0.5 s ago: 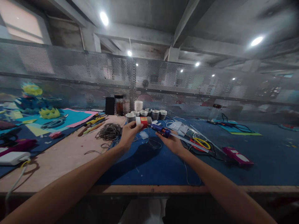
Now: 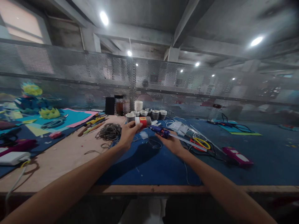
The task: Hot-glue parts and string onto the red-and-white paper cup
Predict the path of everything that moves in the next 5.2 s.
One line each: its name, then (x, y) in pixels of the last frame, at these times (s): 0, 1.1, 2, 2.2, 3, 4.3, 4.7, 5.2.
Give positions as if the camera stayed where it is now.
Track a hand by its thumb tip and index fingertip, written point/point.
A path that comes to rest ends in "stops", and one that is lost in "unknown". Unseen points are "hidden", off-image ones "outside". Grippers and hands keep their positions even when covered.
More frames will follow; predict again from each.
red-and-white paper cup: (143, 122) (149, 129) (154, 134) (154, 134) (151, 130) (145, 123) stops
blue hot glue gun: (162, 132) (164, 128) (168, 127) (168, 127) (166, 127) hidden (163, 129) (162, 131)
left hand: (144, 123)/(143, 122) (151, 132)/(151, 132) (154, 137)/(155, 136) (153, 137)/(154, 136) (151, 130)/(152, 130) (145, 125)/(145, 124) stops
right hand: (156, 134)/(158, 135) (157, 131)/(156, 132) (163, 129)/(164, 128) (163, 129)/(164, 128) (161, 128)/(162, 128) unknown

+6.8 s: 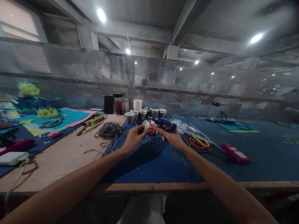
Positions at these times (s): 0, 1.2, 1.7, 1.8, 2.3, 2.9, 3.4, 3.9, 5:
red-and-white paper cup: (149, 128) (151, 129) (144, 121) (144, 121) (144, 121) (143, 120) (142, 120) (142, 121) (152, 130)
blue hot glue gun: (166, 125) (167, 124) (163, 127) (163, 127) (163, 127) (162, 128) (161, 130) (162, 127) (168, 122)
left hand: (153, 130)/(152, 131) (150, 129)/(151, 129) (144, 123)/(145, 122) (144, 123)/(145, 122) (144, 123)/(145, 123) (143, 122)/(145, 122) (143, 121)/(144, 121) (142, 121)/(143, 122) (152, 134)/(151, 135)
right hand: (158, 128)/(156, 128) (160, 126)/(160, 126) (156, 130)/(159, 133) (156, 130)/(159, 133) (157, 130)/(159, 133) (157, 130)/(160, 135) (156, 132)/(158, 135) (155, 132)/(154, 131) (161, 125)/(160, 125)

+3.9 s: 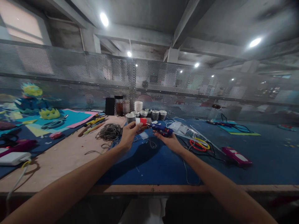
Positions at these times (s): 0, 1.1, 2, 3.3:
red-and-white paper cup: (143, 123) (152, 132) (151, 131) (145, 122)
blue hot glue gun: (163, 129) (169, 124) (169, 124) (163, 129)
left hand: (143, 123)/(143, 123) (153, 136)/(152, 137) (152, 131)/(152, 134) (145, 125)/(145, 126)
right hand: (155, 133)/(154, 132) (162, 127)/(161, 127) (162, 126)/(162, 126) (158, 132)/(160, 135)

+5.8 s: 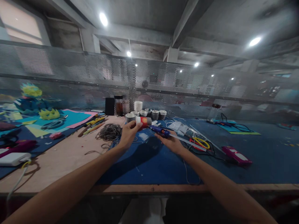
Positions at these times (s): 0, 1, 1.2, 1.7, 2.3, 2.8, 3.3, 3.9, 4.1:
red-and-white paper cup: (143, 122) (145, 125) (145, 125) (149, 130) (153, 135) stops
blue hot glue gun: (162, 132) (164, 127) (165, 127) (167, 125) (167, 123) stops
right hand: (156, 135)/(158, 137) (157, 133)/(159, 134) (159, 132)/(160, 132) (159, 130)/(161, 130) (162, 128)/(163, 129) stops

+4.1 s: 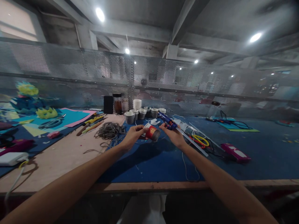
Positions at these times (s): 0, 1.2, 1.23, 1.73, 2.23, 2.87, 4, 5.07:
red-and-white paper cup: (152, 132) (145, 124) (145, 123) (143, 119) (143, 120) (143, 120) (142, 120) (147, 124)
blue hot glue gun: (169, 121) (170, 122) (170, 122) (162, 127) (162, 128) (162, 128) (161, 131) (166, 123)
left hand: (150, 129)/(147, 133) (145, 123)/(144, 125) (144, 123)/(144, 124) (143, 122)/(143, 123) (144, 122)/(143, 124) (144, 123)/(144, 124) (143, 122)/(143, 123) (147, 125)/(146, 127)
right hand: (161, 125)/(162, 127) (163, 124)/(162, 124) (164, 123)/(162, 123) (155, 131)/(159, 137) (155, 131)/(160, 138) (155, 131)/(160, 138) (155, 133)/(158, 138) (158, 127)/(160, 129)

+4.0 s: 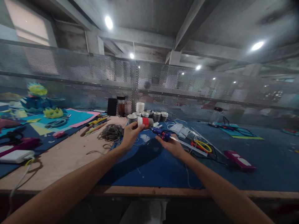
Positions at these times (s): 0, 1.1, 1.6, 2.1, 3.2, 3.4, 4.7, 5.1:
red-and-white paper cup: (145, 123) (149, 127) (152, 132) hidden (152, 130) (150, 129) (147, 123) (146, 123)
blue hot glue gun: (163, 134) (169, 127) (170, 126) (170, 126) (169, 127) (169, 128) (164, 131) (164, 131)
left hand: (146, 125)/(145, 126) (150, 128)/(149, 130) (153, 134)/(152, 135) unknown
right hand: (157, 137)/(160, 142) (160, 130)/(162, 133) (161, 129)/(163, 133) (162, 128)/(164, 133) (161, 131)/(162, 133) (161, 130)/(162, 134) (158, 134)/(163, 141) (158, 135)/(162, 142)

